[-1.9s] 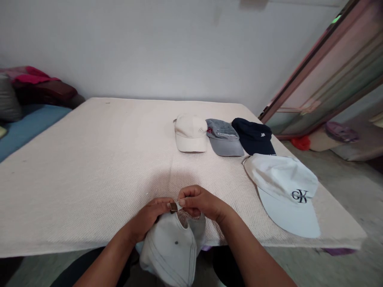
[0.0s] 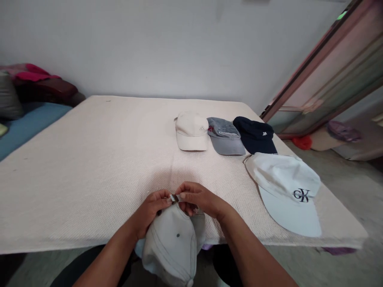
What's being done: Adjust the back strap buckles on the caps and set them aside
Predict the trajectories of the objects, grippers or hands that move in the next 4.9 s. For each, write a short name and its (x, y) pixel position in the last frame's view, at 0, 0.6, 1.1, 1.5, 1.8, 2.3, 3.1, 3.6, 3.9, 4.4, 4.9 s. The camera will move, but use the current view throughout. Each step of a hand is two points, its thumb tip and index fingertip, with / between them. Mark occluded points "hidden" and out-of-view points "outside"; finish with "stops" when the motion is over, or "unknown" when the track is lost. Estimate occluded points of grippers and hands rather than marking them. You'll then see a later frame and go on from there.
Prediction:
pale blue cap with polo logo: (172, 239) (174, 242) (172, 242) (173, 241) (179, 242) (181, 224) (229, 197) (234, 191) (233, 192) (231, 195) (231, 195)
left hand: (174, 201)/(175, 201) (178, 209)/(178, 205) (171, 195)/(178, 206) (174, 202)/(176, 209) (173, 201)/(169, 210) (160, 172)/(171, 183) (203, 175)/(201, 172) (205, 174)/(204, 172) (214, 186)/(212, 182) (188, 184)/(179, 171) (142, 185)/(118, 158)
right hand: (180, 196)/(178, 197) (181, 203)/(183, 201) (176, 202)/(176, 199) (182, 197)/(179, 197) (190, 194)/(186, 191) (205, 201)/(198, 197) (245, 161)/(239, 162) (243, 168)/(238, 166) unknown

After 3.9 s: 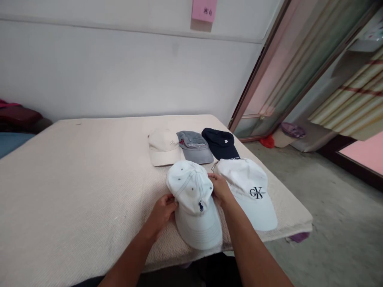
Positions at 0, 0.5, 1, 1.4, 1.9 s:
pale blue cap with polo logo: (193, 203) (183, 208) stops
left hand: (179, 200)/(180, 195) (152, 203)/(147, 190) (96, 215)/(69, 190) (63, 228)/(19, 201) (58, 237)/outside

